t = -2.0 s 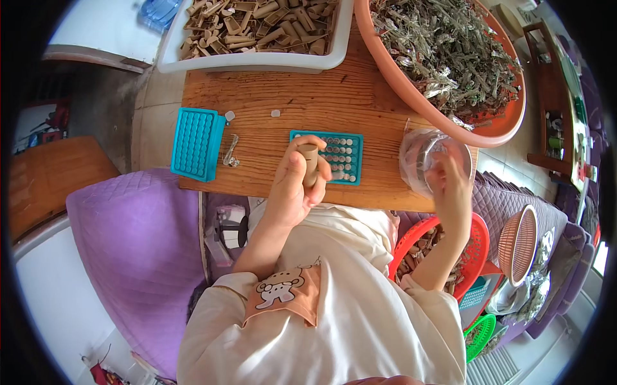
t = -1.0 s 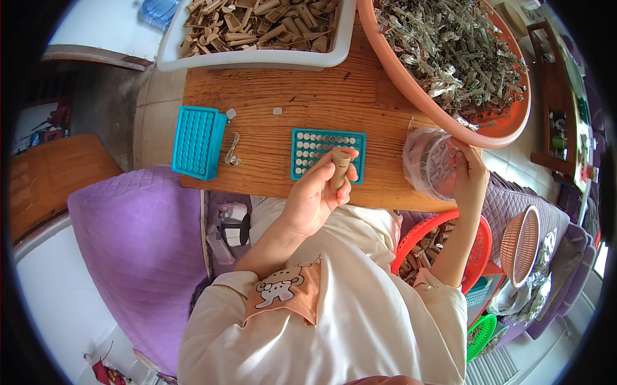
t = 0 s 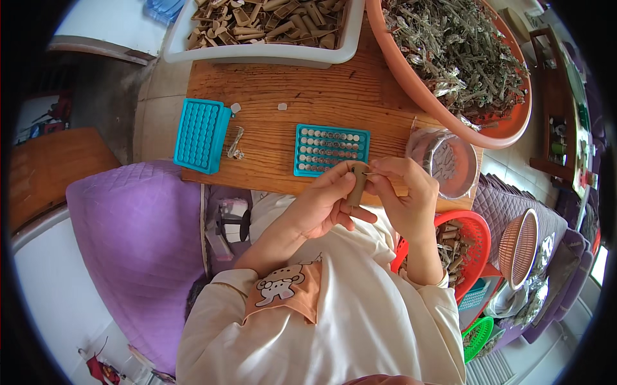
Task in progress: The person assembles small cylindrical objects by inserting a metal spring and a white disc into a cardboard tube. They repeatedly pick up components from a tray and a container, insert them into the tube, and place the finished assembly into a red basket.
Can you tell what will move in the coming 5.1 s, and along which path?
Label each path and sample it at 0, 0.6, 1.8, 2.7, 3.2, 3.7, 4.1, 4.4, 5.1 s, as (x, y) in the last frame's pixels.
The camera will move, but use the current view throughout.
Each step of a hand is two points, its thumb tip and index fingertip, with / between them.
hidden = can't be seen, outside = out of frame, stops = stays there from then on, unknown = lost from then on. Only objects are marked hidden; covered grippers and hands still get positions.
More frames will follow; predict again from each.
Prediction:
assembled brown tube with wrapped wire: (357, 184) (361, 183) (358, 186) (348, 163) (383, 174) (358, 196) (383, 171) (363, 177) (472, 240)
left hand: (348, 169)/(368, 170) (357, 169)/(372, 166) (362, 182)/(374, 171) (358, 177)/(355, 150) (368, 226)/(348, 162) (386, 230)/(383, 168) (384, 209)/(353, 180) (381, 197)/(340, 185) (402, 230)/(383, 215)
right hand: (381, 176)/(380, 166) (384, 174)/(382, 171) (378, 188)/(380, 186) (397, 169)/(385, 174) (394, 170)/(371, 158) (360, 201)/(350, 187) (417, 163)/(386, 150) (390, 169)/(366, 160) (480, 236)/(478, 235)

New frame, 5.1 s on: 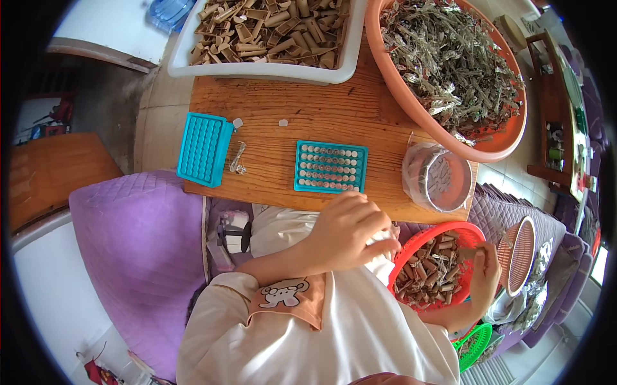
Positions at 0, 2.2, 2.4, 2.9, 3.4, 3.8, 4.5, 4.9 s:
plastic-wrapped wire component: hidden hidden (465, 38) (499, 61) (373, 158) (344, 185) (350, 186) (383, 190)
left hand: (398, 244)/(380, 229) (360, 206)/(353, 208) (358, 209)/(350, 210) (372, 201)/(361, 195) (359, 182)/(353, 161) (340, 194)/(341, 180) (302, 24)/(295, 20) (337, 45)/(339, 39)

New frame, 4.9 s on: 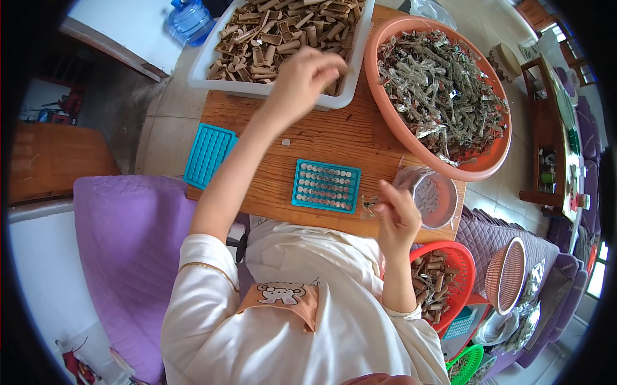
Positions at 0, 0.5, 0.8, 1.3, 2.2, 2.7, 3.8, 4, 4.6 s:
plastic-wrapped wire component: (370, 204) (347, 199) (362, 192) (359, 203) (345, 191) (346, 192) (330, 193) (306, 185) (326, 200)
brown half-tube housing with compartments: hidden (344, 183) (345, 191) (353, 201) (345, 191) (346, 192) (330, 195) (306, 187) (326, 204)
left hand: (334, 74)/(336, 69) (340, 192)/(341, 169) (341, 197)/(340, 174) (353, 214)/(351, 191) (342, 190)/(348, 170) (342, 191)/(347, 171) (334, 194)/(340, 181) (305, 182)/(313, 171) (329, 206)/(334, 188)
right hand: (373, 202)/(378, 185) (356, 205)/(358, 197) (368, 201)/(371, 197) (362, 208)/(368, 205) (360, 206)/(366, 204) (364, 207)/(371, 203) (347, 197)/(351, 186) (357, 196)/(359, 187) (349, 209)/(353, 202)

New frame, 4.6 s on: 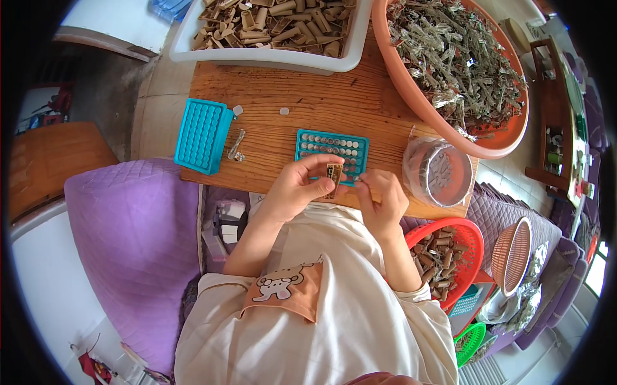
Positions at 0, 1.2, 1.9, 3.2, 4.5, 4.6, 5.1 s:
plastic-wrapped wire component: (333, 175) (331, 177) (328, 174) (345, 186) hidden hidden hidden
brown half-tube housing with compartments: (333, 179) (331, 182) (328, 179) (345, 186) (233, 123) (239, 120) (236, 139)
left hand: (336, 182)/(341, 161) (332, 182)/(340, 168) (328, 175)/(341, 169) (343, 195)/(352, 178) (245, 115)/(257, 114) (247, 119)/(259, 116) (241, 138)/(255, 128)
right hand: (358, 184)/(363, 177) (357, 181)/(366, 174) (359, 170)/(369, 153) (355, 191)/(361, 187) (271, 29)/(276, 12) (276, 13)/(279, 1) (268, 10)/outside

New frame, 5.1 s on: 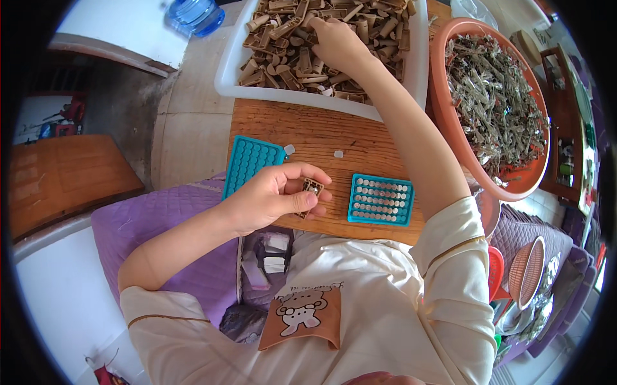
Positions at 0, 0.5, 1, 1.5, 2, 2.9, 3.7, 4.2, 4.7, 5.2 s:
brown half-tube housing with compartments: (309, 195) (309, 190) (313, 204) (325, 249) (316, 219) (297, 217) (306, 215) (310, 216) (306, 210) (304, 215)
left hand: (318, 196)/(326, 184) (312, 174)/(321, 170) (321, 197)/(328, 193) (325, 264)/(342, 257) (317, 230)/(332, 225) (304, 208)/(319, 198) (310, 223)/(322, 205) (306, 228)/(317, 203) (312, 222)/(318, 198) (312, 213)/(320, 196)
right hand: (315, 43)/(313, 25) (406, 119)/(415, 109) (406, 115)/(408, 103) (243, 117)/(230, 108) (243, 120)/(244, 117) (329, 209)/(327, 201) (335, 179)/(321, 179) (327, 180)/(309, 177) (350, 182)/(340, 180) (343, 187)/(341, 183)

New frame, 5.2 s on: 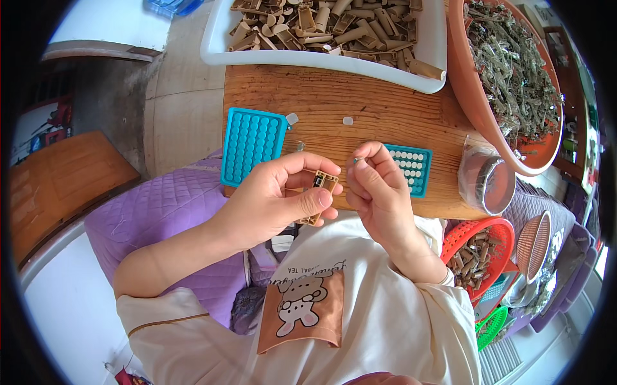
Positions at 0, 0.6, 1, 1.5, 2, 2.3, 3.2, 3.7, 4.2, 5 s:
brown half-tube housing with compartments: (320, 195) (323, 189) (316, 194) (323, 202) (323, 204) (328, 206) (321, 200) (322, 202) (322, 200) (328, 199)
small silver button cell: (358, 161) (333, 189) (368, 170) (383, 158) (368, 179) (357, 194) (369, 163) (378, 162) (374, 159) (339, 198)
left hand: (332, 194)/(336, 170) (333, 204)/(335, 168) (326, 190)/(335, 173) (333, 205)/(341, 191) (332, 205)/(340, 192) (337, 216)/(342, 191) (327, 200)/(339, 187) (332, 203)/(340, 190) (333, 202)/(340, 187) (333, 212)/(338, 187)
right hand: (361, 159)/(358, 155) (341, 191)/(342, 179) (366, 174)/(355, 144) (387, 158)/(375, 154) (368, 169)/(357, 169) (352, 196)/(353, 184) (379, 161)/(360, 123) (398, 158)/(371, 155) (377, 158)/(363, 151) (346, 201)/(347, 195)

